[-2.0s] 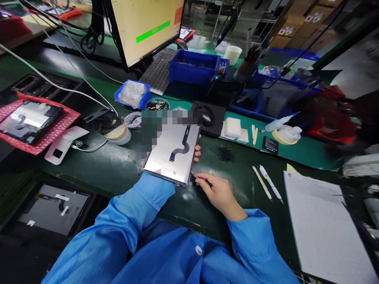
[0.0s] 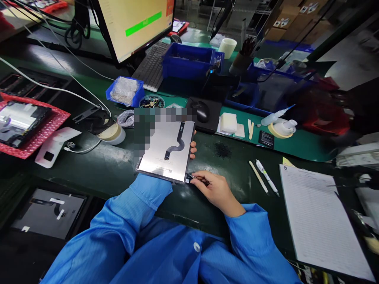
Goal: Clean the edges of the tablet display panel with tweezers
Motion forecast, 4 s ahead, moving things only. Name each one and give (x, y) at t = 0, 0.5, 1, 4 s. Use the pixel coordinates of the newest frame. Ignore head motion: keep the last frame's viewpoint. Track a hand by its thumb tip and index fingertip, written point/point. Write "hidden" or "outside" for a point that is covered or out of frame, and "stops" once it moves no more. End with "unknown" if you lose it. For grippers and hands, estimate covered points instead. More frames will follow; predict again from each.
dark metal tweezers: (196, 178) (195, 180) (195, 178) (190, 173)
right hand: (193, 178)/(189, 177) (191, 181)/(186, 179) (192, 178)/(187, 177) (185, 175)/(184, 174)

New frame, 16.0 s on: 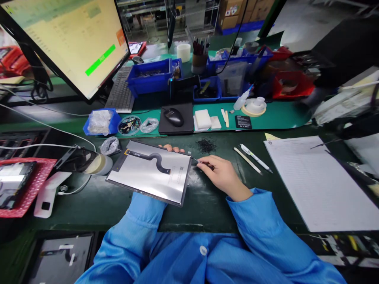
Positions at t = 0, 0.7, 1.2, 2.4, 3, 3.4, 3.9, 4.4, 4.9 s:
dark metal tweezers: (201, 163) (198, 164) (199, 163) (198, 164) (199, 167) (196, 170) (197, 166) (196, 170) (198, 166)
right hand: (199, 164)/(196, 164) (199, 165)/(194, 166) (199, 164)/(195, 162) (199, 165)/(194, 165) (196, 168)/(194, 165) (197, 170)/(190, 171) (197, 167)/(193, 165) (196, 172)/(191, 171) (197, 168)/(193, 164)

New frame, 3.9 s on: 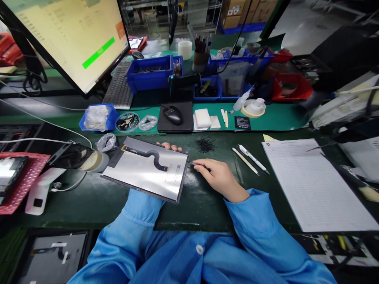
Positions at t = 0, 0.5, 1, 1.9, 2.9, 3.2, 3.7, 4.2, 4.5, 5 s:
left hand: (154, 147)/(160, 149) (151, 148)/(158, 149) (152, 147)/(159, 149) (148, 149)/(157, 147) (151, 149)/(158, 148) (149, 149)/(157, 148) (149, 149)/(157, 147) (148, 149)/(156, 147) stops

